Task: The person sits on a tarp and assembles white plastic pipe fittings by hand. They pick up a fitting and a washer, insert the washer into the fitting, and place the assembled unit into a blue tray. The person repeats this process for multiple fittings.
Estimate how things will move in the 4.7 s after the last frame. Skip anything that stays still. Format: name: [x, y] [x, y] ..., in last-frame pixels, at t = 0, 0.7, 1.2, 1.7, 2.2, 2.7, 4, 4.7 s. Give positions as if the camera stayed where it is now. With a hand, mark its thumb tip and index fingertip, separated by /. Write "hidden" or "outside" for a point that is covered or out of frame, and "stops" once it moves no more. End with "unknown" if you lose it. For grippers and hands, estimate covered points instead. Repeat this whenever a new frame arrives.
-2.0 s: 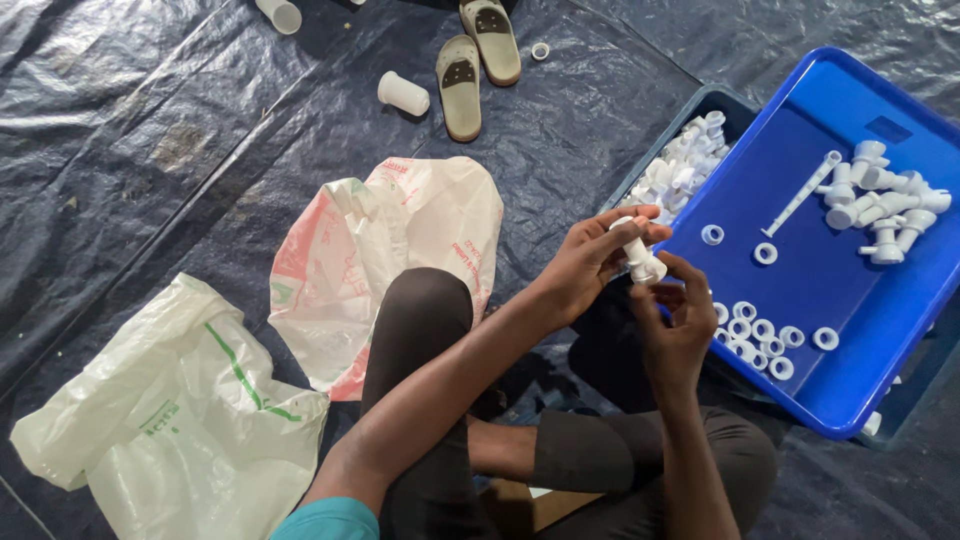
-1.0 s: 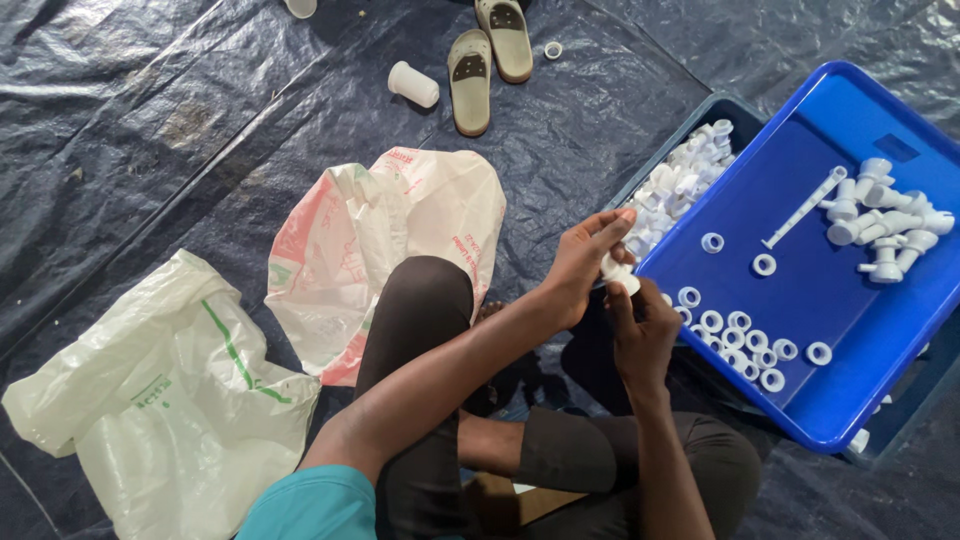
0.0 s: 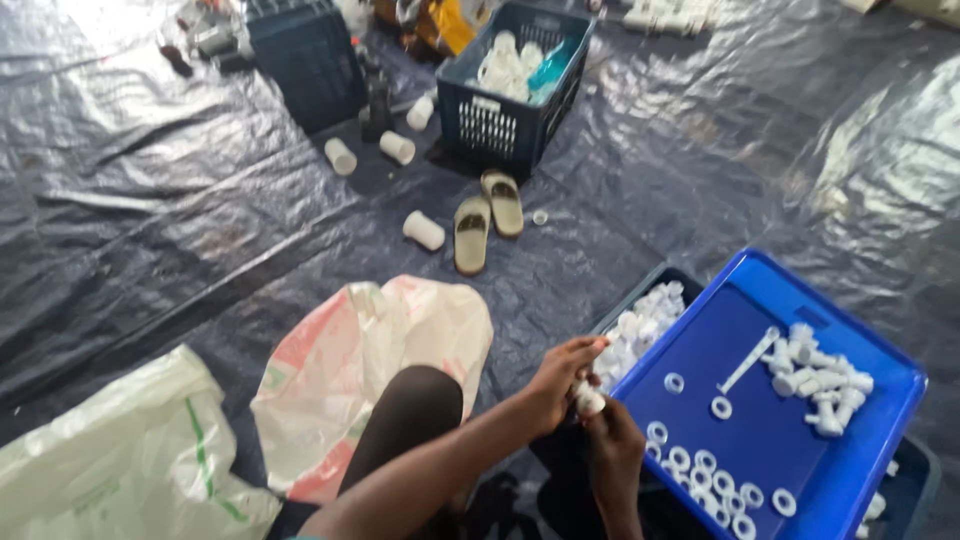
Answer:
white plastic pipe fitting: [585, 393] [586, 407] [588, 410] [582, 402] [595, 415] [590, 413] [600, 436] hidden
white plastic ring washer: [593, 403] [592, 421] [592, 423] [588, 412] [602, 426] [600, 422] [607, 453] hidden
left hand: [602, 347]/[610, 347] [606, 365]/[618, 363] [609, 370]/[622, 372] [598, 356]/[609, 355] [620, 368]/[635, 371] [608, 364]/[621, 367] [622, 398]/[642, 390] [572, 337]/[578, 329]
right hand: [592, 408]/[590, 397] [610, 414]/[583, 422] [603, 415]/[580, 419] [570, 418]/[591, 405] [620, 414]/[587, 415] [584, 423]/[598, 422] [626, 444]/[593, 452] [692, 425]/[675, 415]

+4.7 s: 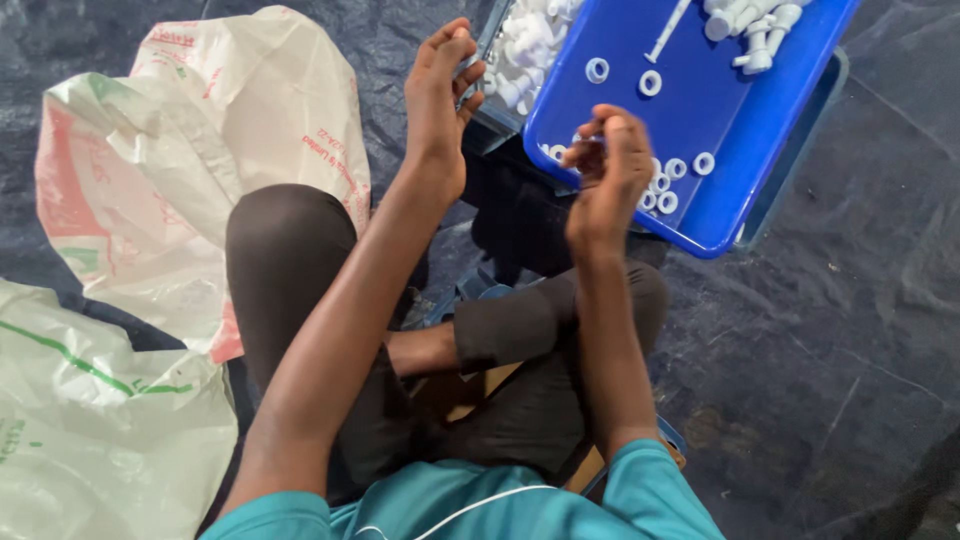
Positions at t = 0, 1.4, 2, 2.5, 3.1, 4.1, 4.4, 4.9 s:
white plastic pipe fitting: hidden [683, 10] outside hidden hidden hidden hidden hidden
white plastic pipe fitting: hidden hidden hidden outside [648, 57] [521, 68] [512, 69] [499, 87]
white plastic ring washer: [650, 83] [650, 83] [650, 83] [650, 83] [650, 83] [574, 47] [542, 53] [535, 87]
left hand: [458, 42]/[462, 24] [499, 26]/[512, 19] [480, 14]/[495, 3] [488, 11]/[503, 0] [555, 4]/[568, 1] [543, 66]/[538, 43] [541, 64]/[533, 49] [511, 55]/[520, 79]
right hand: [627, 119]/[605, 111] [662, 7]/[677, 0] outside outside [637, 56]/[660, 46] [574, 56]/[591, 21] [552, 72]/[555, 38] [542, 101]/[548, 74]

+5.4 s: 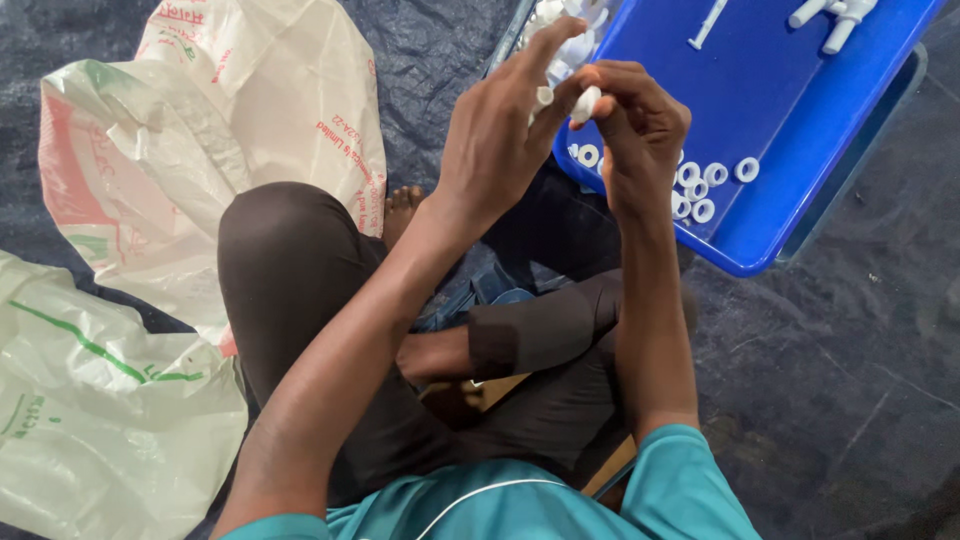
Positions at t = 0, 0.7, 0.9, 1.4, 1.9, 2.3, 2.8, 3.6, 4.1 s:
white plastic pipe fitting: [552, 99] [543, 93] [552, 102] [552, 95] [558, 99] [574, 79] [538, 69] [545, 72] [569, 65]
white plastic ring washer: [586, 104] [584, 94] [589, 109] [593, 105] [589, 107] [608, 86] [546, 77] [577, 84] [603, 73]
left hand: [588, 83]/[573, 21] [566, 53]/[560, 25] [587, 74]/[580, 30] [575, 55]/[571, 7] [594, 87]/[581, 33] [567, 109]/[571, 49] [521, 89]/[528, 43] [562, 52]/[537, 24] [567, 82]/[565, 43]
right hand: [601, 106]/[588, 80] [586, 107]/[582, 77] [607, 100]/[585, 112] [634, 74]/[600, 97] [610, 67]/[574, 112] [645, 78]/[612, 71] [584, 66]/[554, 105] [591, 85]/[576, 95] [630, 61]/[595, 100]

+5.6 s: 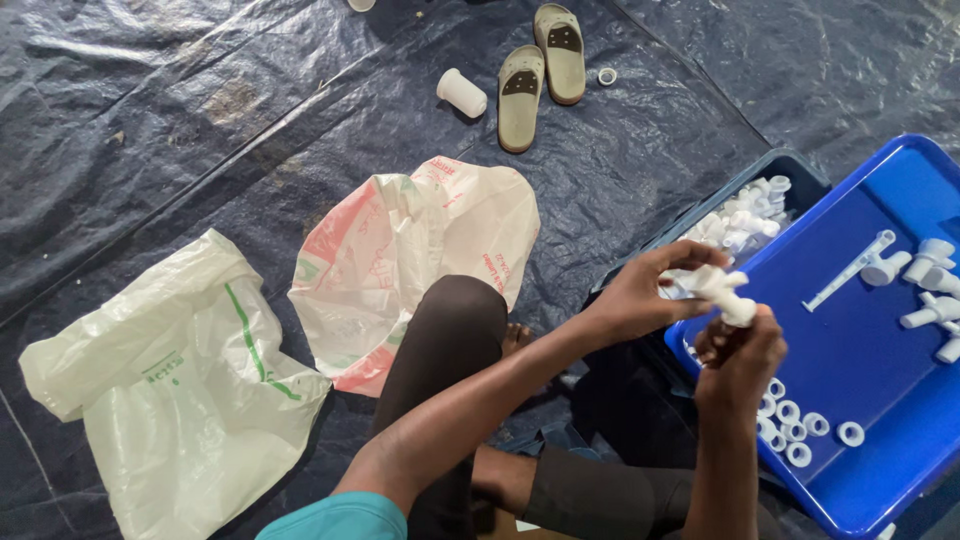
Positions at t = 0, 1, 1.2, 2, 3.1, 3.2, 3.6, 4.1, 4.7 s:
white plastic pipe fitting: [715, 288] [734, 299] [726, 303] [711, 302] [725, 309] [728, 317] [694, 327] [695, 302] [672, 266]
white plastic ring washer: [738, 312] [762, 319] [761, 326] [738, 319] [751, 330] [755, 344] [707, 358] [715, 320] hidden
left hand: [716, 306]/[719, 262] [702, 302]/[690, 250] [695, 277]/[696, 309] [710, 329]/[723, 277] [702, 308]/[709, 235] [698, 305]/[711, 237] [688, 305]/[687, 319] [680, 299]/[681, 280] [676, 283]/[666, 259]
right hand: [766, 310]/[737, 328] [786, 318]/[751, 334] [783, 325]/[751, 341] [765, 313]/[735, 335] [784, 337]/[736, 331] [767, 364]/[746, 342] [695, 356]/[728, 366] [757, 324]/[717, 366] [722, 385]/[746, 353]

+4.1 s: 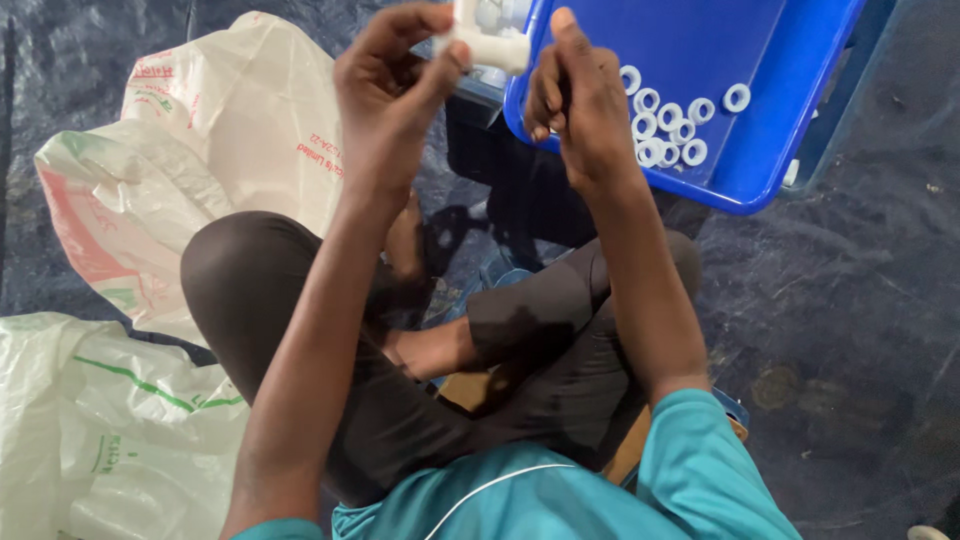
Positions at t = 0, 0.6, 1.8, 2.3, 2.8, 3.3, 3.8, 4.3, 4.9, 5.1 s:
white plastic pipe fitting: [483, 45] [454, 9] hidden hidden hidden hidden hidden hidden hidden hidden
white plastic pipe fitting: hidden hidden hidden hidden hidden [479, 19] [433, 35] [435, 25] [460, 89] [440, 81]
white plastic ring washer: hidden hidden hidden hidden hidden [534, 10] hidden hidden [515, 69] [509, 57]
left hand: [462, 54]/[452, 25] [471, 30]/[444, 3] [349, 267]/[343, 256] [371, 257]/[368, 254] [438, 36]/[429, 21] [474, 16]/[478, 27] [408, 67]/[411, 69] [427, 60]/[402, 11] [499, 92]/[499, 62] [481, 77]/[489, 56]
right hand: [572, 23]/[559, 107] [597, 116]/[605, 62] unknown

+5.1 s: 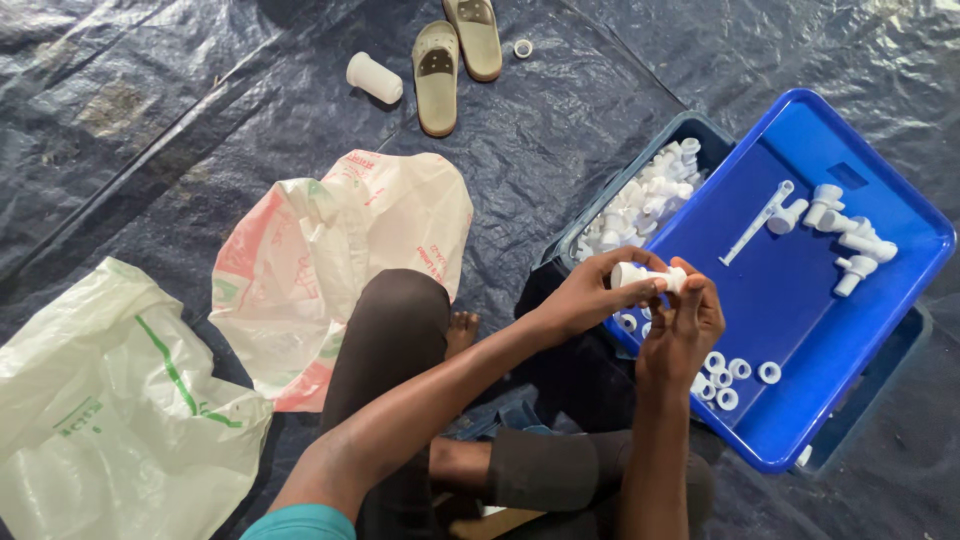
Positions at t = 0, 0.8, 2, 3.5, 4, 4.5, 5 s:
white plastic ring washer: [675, 280] [666, 285] [670, 298] [671, 292] [678, 297] [662, 292] [660, 293]
left hand: [660, 287]/[661, 274] [649, 288]/[643, 279] [662, 312]/[636, 296] [656, 275]/[649, 251] [658, 293]/[662, 257] [652, 287]/[663, 259] [656, 287]/[661, 249]
right hand: [699, 280]/[678, 269] [677, 291]/[665, 283] [705, 279]/[671, 262] [672, 290]/[653, 298] [688, 291]/[663, 299] [681, 286]/[658, 293] [678, 279]/[656, 298]

